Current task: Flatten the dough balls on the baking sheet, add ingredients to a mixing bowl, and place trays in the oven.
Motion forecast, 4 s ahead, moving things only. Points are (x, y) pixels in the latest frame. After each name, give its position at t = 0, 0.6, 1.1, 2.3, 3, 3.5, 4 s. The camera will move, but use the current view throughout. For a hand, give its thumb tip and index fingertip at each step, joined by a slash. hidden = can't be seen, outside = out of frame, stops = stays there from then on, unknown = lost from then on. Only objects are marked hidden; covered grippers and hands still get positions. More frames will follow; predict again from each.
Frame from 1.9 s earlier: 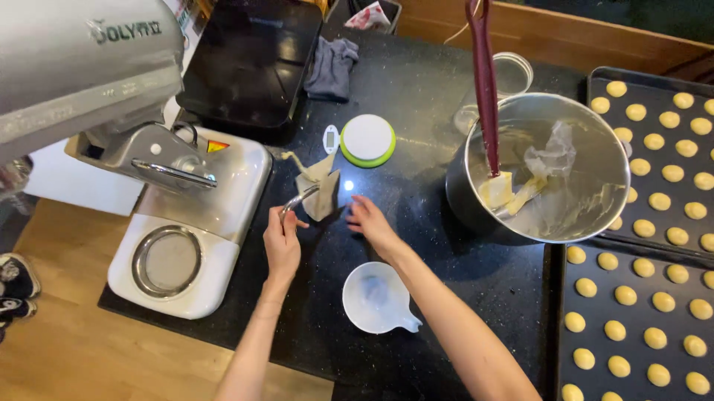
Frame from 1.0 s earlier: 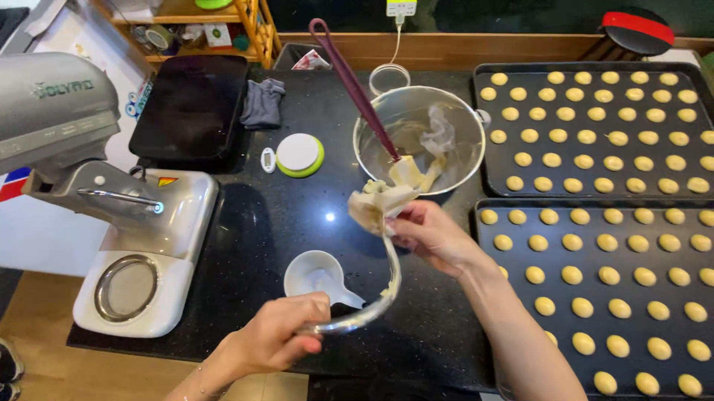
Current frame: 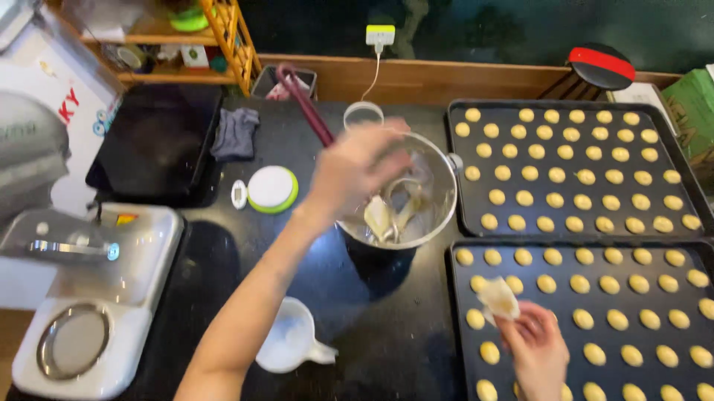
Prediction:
piece of parchment paper: (499, 300) (567, 323) (486, 293) (10, 266) (256, 54) hidden hidden
clear plastic jar: (363, 117) (375, 140) (387, 162) hidden hidden hidden (394, 337)
gray cloth: (235, 134) (235, 134) (235, 134) (235, 134) (235, 134) (235, 134) (261, 173)
left hand: (404, 159)/(397, 132) (393, 61)/(384, 1) (408, 168)/(389, 107) (28, 266)/(34, 262) (254, 59)/(256, 58) (307, 83)/(312, 85) (277, 204)/(275, 219)
right hand: (502, 321)/(516, 307) (559, 342)/(578, 340) (482, 308)/(499, 298) outside (162, 218)/(173, 223) (197, 161)/(212, 174) (258, 215)/(254, 224)

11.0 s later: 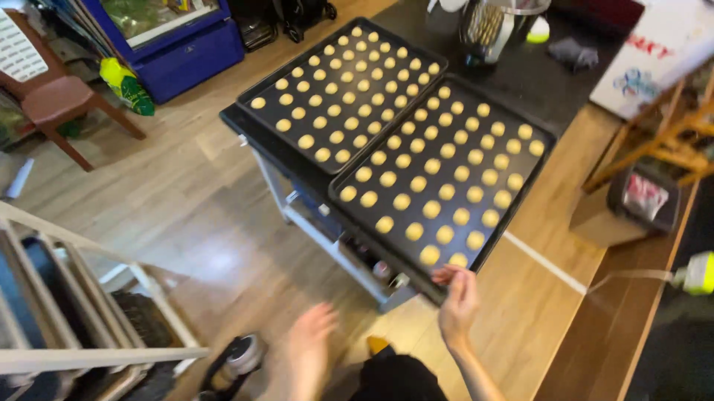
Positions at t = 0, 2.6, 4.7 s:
black baking tray of dough balls: (341, 94) hidden (349, 62)
right hand: (458, 272)/(446, 266) outside (362, 144)/(368, 144)

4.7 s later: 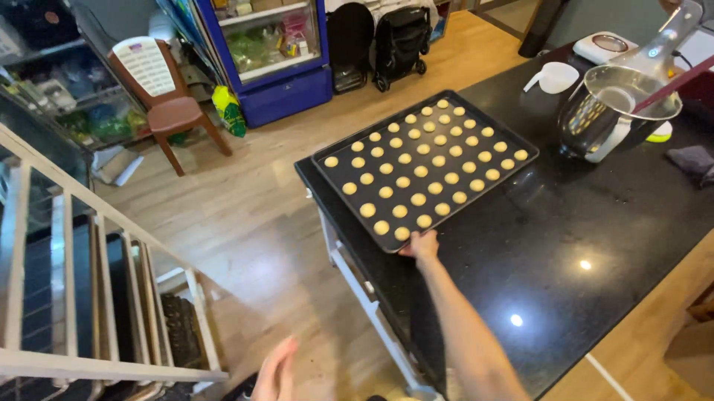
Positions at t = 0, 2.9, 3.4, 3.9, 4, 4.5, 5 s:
black baking tray of dough balls: (424, 167) hidden hidden outside outside outside outside
right hand: (414, 231)/(419, 230) outside outside (117, 384)/(114, 389) outside outside outside

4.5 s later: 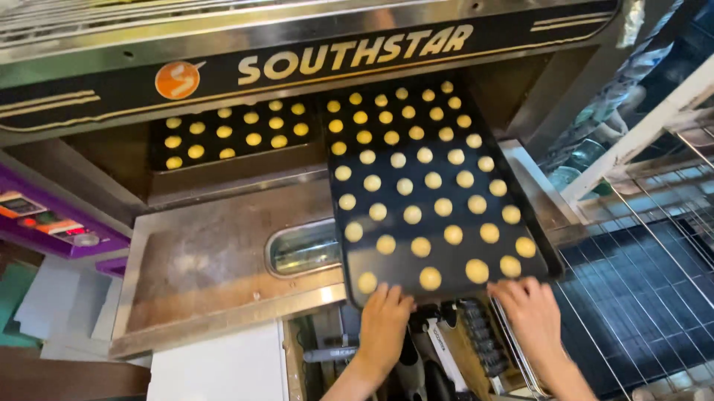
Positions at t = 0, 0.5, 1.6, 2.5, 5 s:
black baking tray of dough balls: (430, 189) (415, 151) (366, 51) hidden hidden
upper steel oven door: (329, 245) (329, 245) (322, 175) (348, 207) hidden
left hand: (408, 309)/(409, 303) (387, 186)/(389, 188) outside (138, 236)/(116, 223) unknown
right hand: (502, 300)/(491, 280) (457, 180)/(456, 181) (376, 205)/(365, 205) (360, 179)/(359, 158) outside

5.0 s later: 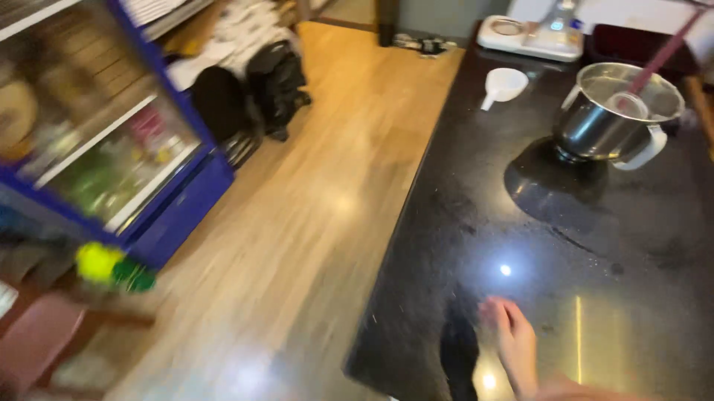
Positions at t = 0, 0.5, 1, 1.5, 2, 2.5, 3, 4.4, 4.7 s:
gray cloth: hidden hidden (614, 108) (614, 108) (614, 108) (614, 108) (614, 108) (475, 139) (509, 110)
green and white kitchen scale: hidden (560, 102) (560, 102) (560, 102) (560, 102) (570, 107) (572, 65) (570, 33) (570, 33)
white plastic measuring cup: (505, 85) (505, 85) (505, 85) (505, 85) (505, 85) (505, 85) (505, 85) (505, 85) (485, 76)
left hand: (486, 400)/outside (303, 237)/(311, 241) (422, 102)/(424, 99) (512, 65)/(507, 44) (508, 64)/(506, 41) (457, 112)/(465, 104) (490, 100)/(498, 96) (443, 116)/(489, 109) (462, 93)/(499, 81)
right hand: (498, 306)/(488, 302) (457, 226)/(456, 223) (473, 131)/(482, 132) (501, 102)/(505, 105) (546, 130)/(574, 135) (551, 133)/(591, 138) (555, 84)/(584, 65) (462, 154)/(480, 154) (491, 135)/(511, 131)

